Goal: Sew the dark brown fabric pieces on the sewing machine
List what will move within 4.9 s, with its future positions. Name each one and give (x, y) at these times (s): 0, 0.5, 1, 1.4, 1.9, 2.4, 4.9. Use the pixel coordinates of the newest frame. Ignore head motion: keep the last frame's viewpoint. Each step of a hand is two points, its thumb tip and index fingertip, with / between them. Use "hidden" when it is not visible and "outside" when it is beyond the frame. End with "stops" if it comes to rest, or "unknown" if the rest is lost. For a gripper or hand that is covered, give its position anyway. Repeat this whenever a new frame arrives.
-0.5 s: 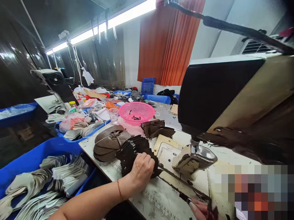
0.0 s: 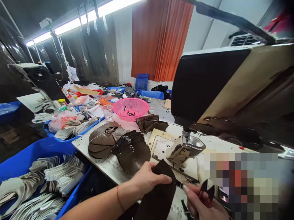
red-handled thread snips: hidden (202, 190) (200, 185) (202, 184) (185, 182) (195, 157) (222, 186)
dark brown fabric piece: (158, 195) (159, 196) (158, 195) (161, 194) (159, 180) (168, 153) (167, 160)
small black loop with metal ring: hidden (179, 186) (177, 183) (180, 183) (178, 166) (189, 137) hidden
left hand: (174, 183)/(171, 178) (175, 186)/(173, 178) (176, 185)/(172, 179) (178, 183)/(175, 178) (176, 167)/(175, 164) (187, 140)/(186, 139) (179, 161)/(177, 158)

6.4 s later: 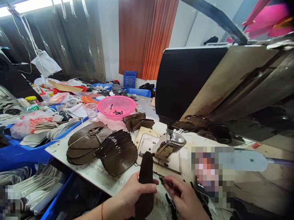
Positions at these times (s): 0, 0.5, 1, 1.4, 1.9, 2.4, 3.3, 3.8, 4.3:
red-handled thread snips: hidden (167, 184) (169, 184) (171, 190) (179, 188) (176, 185) (183, 153) (186, 153) (190, 152)
dark brown fabric piece: (146, 185) (144, 180) (144, 175) (143, 176) (140, 170) (143, 171) (163, 132) stops
small black loop with metal ring: hidden hidden (151, 149) (142, 143) (137, 140) (140, 139) hidden hidden hidden
small black loop with metal ring: (162, 180) (157, 186) (157, 182) (156, 189) (161, 183) (161, 185) (174, 136) stops
left hand: (158, 192)/(154, 179) (158, 185)/(152, 177) (158, 180)/(152, 177) (153, 174)/(151, 168) (155, 180)/(151, 170) (157, 185)/(152, 175) (171, 139)/(171, 133) (173, 137)/(172, 131) (173, 135)/(171, 128)
right hand: (165, 185)/(161, 184) (160, 186)/(157, 181) (159, 183)/(159, 187) (156, 189)/(154, 190) (164, 184)/(165, 186) (162, 183)/(165, 188) (184, 150)/(174, 142) unknown

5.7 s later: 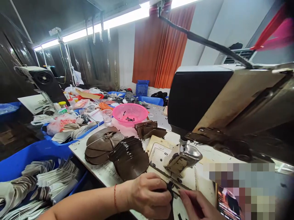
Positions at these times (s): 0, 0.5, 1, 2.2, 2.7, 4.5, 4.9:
red-handled thread snips: hidden hidden (198, 214) (202, 212) (192, 216) hidden (197, 219)
dark brown fabric piece: (164, 197) (153, 129) (155, 136) stops
dark brown fabric piece: (132, 163) (132, 163) (132, 163) (132, 163) (132, 163) (133, 163) (153, 200)
left hand: (168, 208)/(165, 210) (152, 130)/(150, 126) (163, 163)/(163, 159) (184, 207)/(183, 201) (180, 205)/(172, 200) (138, 167)/(139, 157) (160, 183)/(159, 179)

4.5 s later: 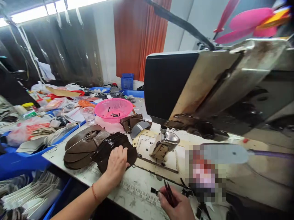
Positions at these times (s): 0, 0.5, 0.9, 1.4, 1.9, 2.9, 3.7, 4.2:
red-handled thread snips: hidden (178, 194) (185, 193) (185, 191) (185, 189) (182, 182) (172, 169) (179, 151)
dark brown fabric piece: (119, 158) (136, 191) (150, 198) (151, 199) (151, 199) (149, 198) (146, 166) (153, 147)
small black loop with metal ring: hidden (162, 188) (168, 190) (169, 190) (170, 190) (169, 187) (162, 151) (169, 134)
left hand: (126, 161)/(127, 151) (145, 172)/(145, 168) (157, 177)/(158, 175) (163, 185)/(161, 181) (164, 186)/(164, 182) (165, 188)/(162, 184) (159, 151)/(158, 149) (169, 136)/(167, 132)

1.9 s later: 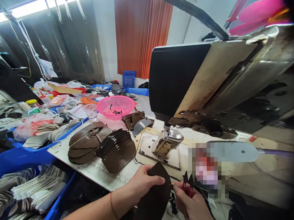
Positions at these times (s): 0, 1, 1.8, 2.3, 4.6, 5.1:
red-handled thread snips: (188, 185) (185, 178) (175, 165) (182, 148) hidden (177, 197)
dark brown fabric piece: (154, 194) (153, 192) (153, 161) (158, 141) (160, 200) (151, 191)
small black loop with metal ring: (172, 186) (171, 183) (165, 148) (172, 131) hidden hidden
left hand: (166, 182)/(167, 178) (167, 184)/(165, 180) (162, 148)/(161, 146) (172, 133)/(171, 129) (160, 192)/(167, 197) (150, 201)/(160, 196)
right hand: (173, 183)/(173, 185) (171, 180)/(172, 183) (172, 156)/(166, 150) (180, 141)/(174, 135) unknown

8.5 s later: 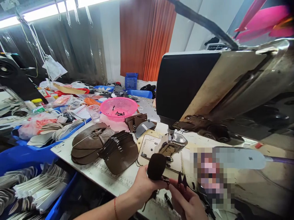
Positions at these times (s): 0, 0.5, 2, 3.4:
red-handled thread snips: (182, 185) (183, 187) (190, 190) (183, 177)
dark brown fabric piece: (155, 172) (155, 175) (149, 172) (150, 160)
small black loop with metal ring: (167, 182) (166, 185) (170, 186) (164, 176)
left hand: (172, 186)/(163, 181) (168, 187)/(165, 183) (167, 185)/(161, 175) (162, 173)/(156, 170)
right hand: (170, 185)/(168, 181) (167, 185)/(165, 189) (173, 185)/(173, 190) (166, 173)/(169, 171)

